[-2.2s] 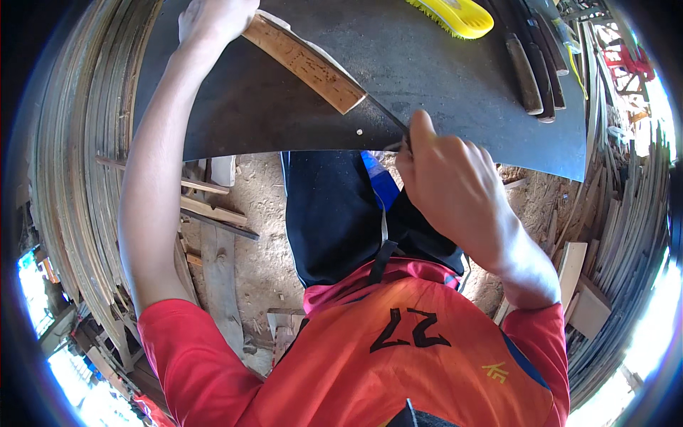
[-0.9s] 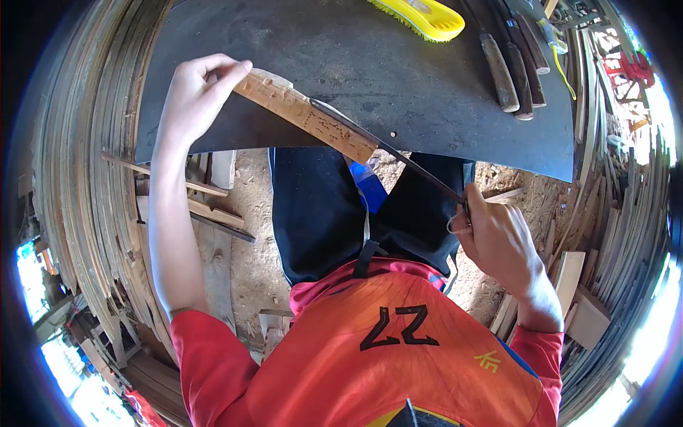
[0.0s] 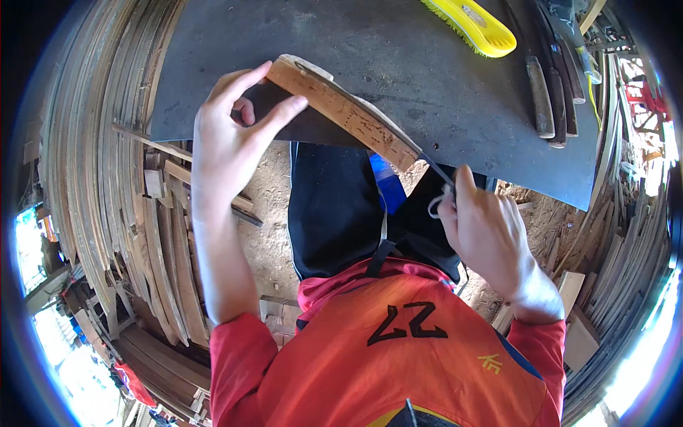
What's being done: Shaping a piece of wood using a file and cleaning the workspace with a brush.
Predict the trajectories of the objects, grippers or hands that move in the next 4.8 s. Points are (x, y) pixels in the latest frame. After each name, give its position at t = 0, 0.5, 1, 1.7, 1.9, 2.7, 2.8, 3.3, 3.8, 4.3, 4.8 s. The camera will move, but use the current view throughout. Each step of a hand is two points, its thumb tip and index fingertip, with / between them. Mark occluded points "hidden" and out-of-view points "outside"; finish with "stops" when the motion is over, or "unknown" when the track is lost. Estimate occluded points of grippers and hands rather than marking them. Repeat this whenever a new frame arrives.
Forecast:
long metal file with wrapped handle: (379, 115) (361, 105) (358, 105) (357, 104) (351, 104) (344, 104) (346, 102) (350, 99) (349, 105) (354, 103) (356, 102)
left hand: (301, 103)/(270, 73) (353, 149)/(255, 70) (285, 83)/(261, 71) (284, 81)/(265, 75) (291, 81)/(269, 74) (347, 148)/(258, 63) (350, 150)/(255, 68) (336, 135)/(281, 72) (337, 122)/(275, 69) (350, 128)/(275, 71) (350, 129)/(272, 70)
right hand: (444, 198)/(464, 194) (422, 180)/(447, 178) (427, 181)/(447, 175) (431, 186)/(450, 179) (422, 183)/(444, 176) (415, 181)/(435, 168) (416, 180)/(436, 169) (419, 179)/(438, 168) (428, 182)/(443, 173) (429, 184)/(444, 178) (433, 184)/(449, 178)

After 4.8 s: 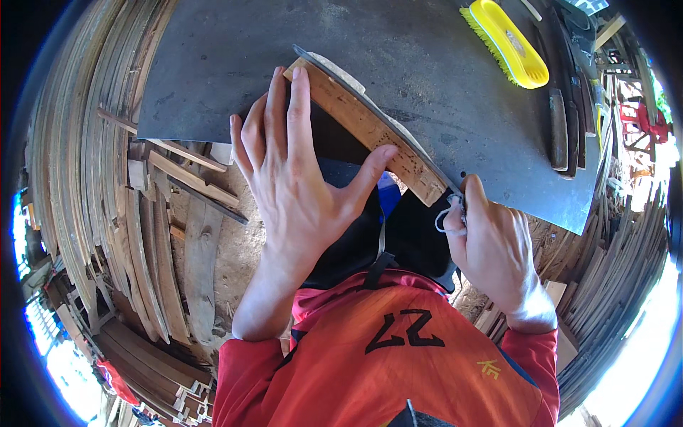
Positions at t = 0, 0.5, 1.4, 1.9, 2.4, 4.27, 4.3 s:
carved wooden piece: (369, 126) (373, 129) (373, 130) (378, 128) (374, 127) (407, 104) (408, 105)
long metal file with wrapped handle: (382, 114) (378, 114) (380, 114) (393, 112) (399, 110) (460, 91) (448, 107)
left hand: (379, 146)/(301, 66) (374, 142)/(307, 67) (372, 146)/(300, 72) (379, 147)/(305, 69) (386, 148)/(310, 68) (401, 119)/(343, 35) (402, 120)/(345, 34)
right hand: (454, 210)/(472, 207) (446, 209)/(466, 204) (446, 215)/(463, 206) (455, 212)/(470, 202) (455, 207)/(470, 197) (491, 211)/(501, 195) (492, 209)/(502, 193)

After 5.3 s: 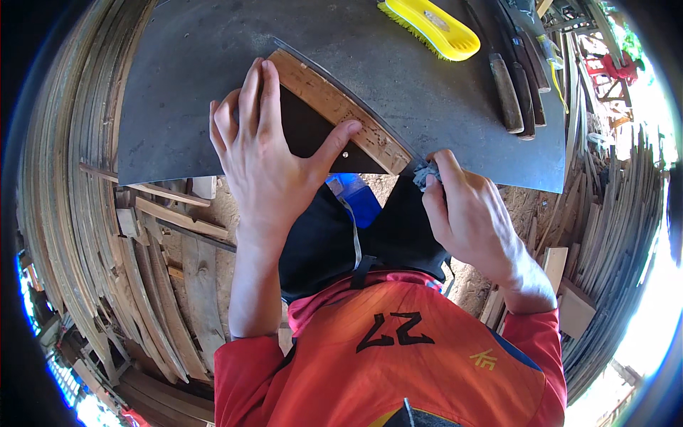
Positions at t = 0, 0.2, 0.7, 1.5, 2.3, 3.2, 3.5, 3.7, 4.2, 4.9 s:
long metal file with wrapped handle: (352, 98) (355, 105) (362, 96) (360, 95) (357, 99) (345, 88) (362, 99) (347, 94) (350, 96) (413, 163)
right hand: (429, 182)/(440, 176) (434, 185)/(444, 179) (437, 179)/(447, 176) (437, 181)/(450, 180) (429, 186)/(442, 183) (417, 171)/(434, 167) (425, 189)/(442, 182) (410, 180)/(429, 171) (411, 174)/(429, 169) (419, 186)/(439, 181)

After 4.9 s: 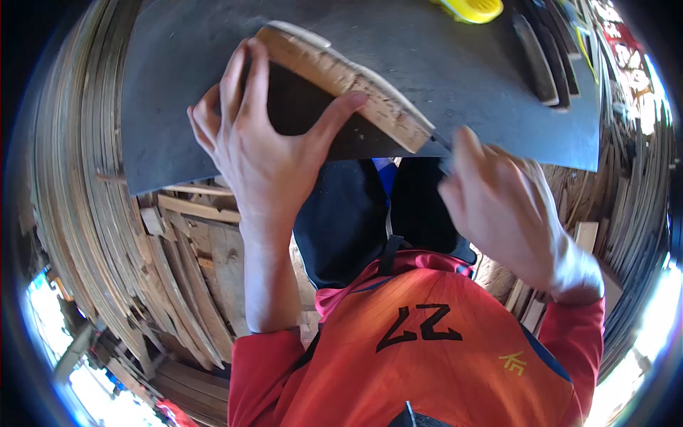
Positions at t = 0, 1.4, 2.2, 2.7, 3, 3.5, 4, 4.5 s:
carved wooden piece: (347, 85) (354, 82) (359, 92) (347, 94) (354, 92) outside outside outside
long metal file with wrapped handle: (438, 140) (354, 56) outside outside outside outside outside outside
left hand: (353, 105)/(262, 44) (353, 100)/(262, 46) (328, 84)/(272, 38) (318, 82)/(269, 34) (314, 49)/(267, 15) unknown
right hand: (447, 166)/(468, 160) (440, 142)/(467, 141) (490, 65)/(502, 59) (548, 0)/outside outside outside outside outside

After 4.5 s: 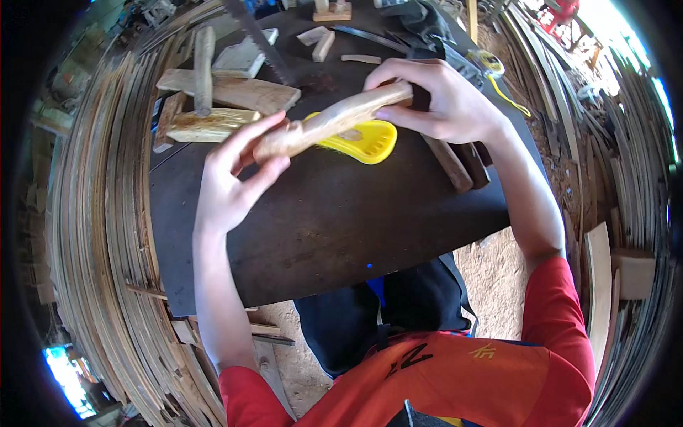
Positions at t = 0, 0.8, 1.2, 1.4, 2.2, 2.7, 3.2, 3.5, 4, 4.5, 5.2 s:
carved wooden piece: (333, 120) (346, 175) (335, 204) (296, 242) (192, 364) (212, 400) (197, 408) (201, 388) (195, 378) (195, 363) (197, 347)
yellow scrub brush: (356, 139) (356, 139) (356, 139) (356, 139) (282, 212) (346, 147) (214, 276) (208, 202) (181, 259) (178, 264) (430, 229)
left hand: (281, 161)/(278, 123) (258, 240)/(235, 204) (267, 266)/(246, 234) (282, 258)/(259, 232) (194, 370)/(194, 363) (213, 408)/(211, 399) (195, 412)/(183, 399) (203, 399)/(192, 387) (199, 386)/(195, 376) (200, 373)/(196, 364) (195, 355)/(182, 338)
right hand: (382, 114)/(371, 91) (403, 189)/(403, 171) (389, 208)/(391, 195) (337, 247)/(324, 212) (290, 245)/(294, 211) (319, 171)/(331, 145) (234, 280)/(218, 249) (222, 219)/(213, 189) (200, 265)/(183, 239) (202, 277)/(188, 251) (433, 234)/(440, 197)

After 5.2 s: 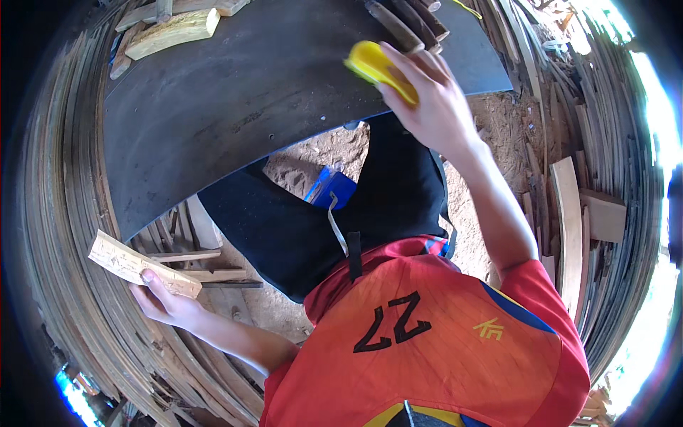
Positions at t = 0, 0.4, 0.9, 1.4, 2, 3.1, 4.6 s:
carved wooden piece: (144, 268) (166, 289) (150, 269) (157, 257) (148, 299) (141, 328) (127, 276)
yellow scrub brush: (380, 69) (318, 102) (344, 69) (345, 75) (165, 206) (96, 170) (152, 77)
left hand: (140, 274)/(130, 263) (163, 297)/(157, 290) (148, 274)/(144, 267) (155, 261)/(144, 252) (150, 305)/(135, 297) (141, 320)/(143, 316) (126, 283)/(119, 271)
right hand: (385, 84)/(387, 43) (336, 104)/(303, 75) (358, 87)/(342, 54) (353, 104)/(350, 68) (187, 208)/(174, 185) (108, 158)/(103, 146) (177, 72)/(154, 71)

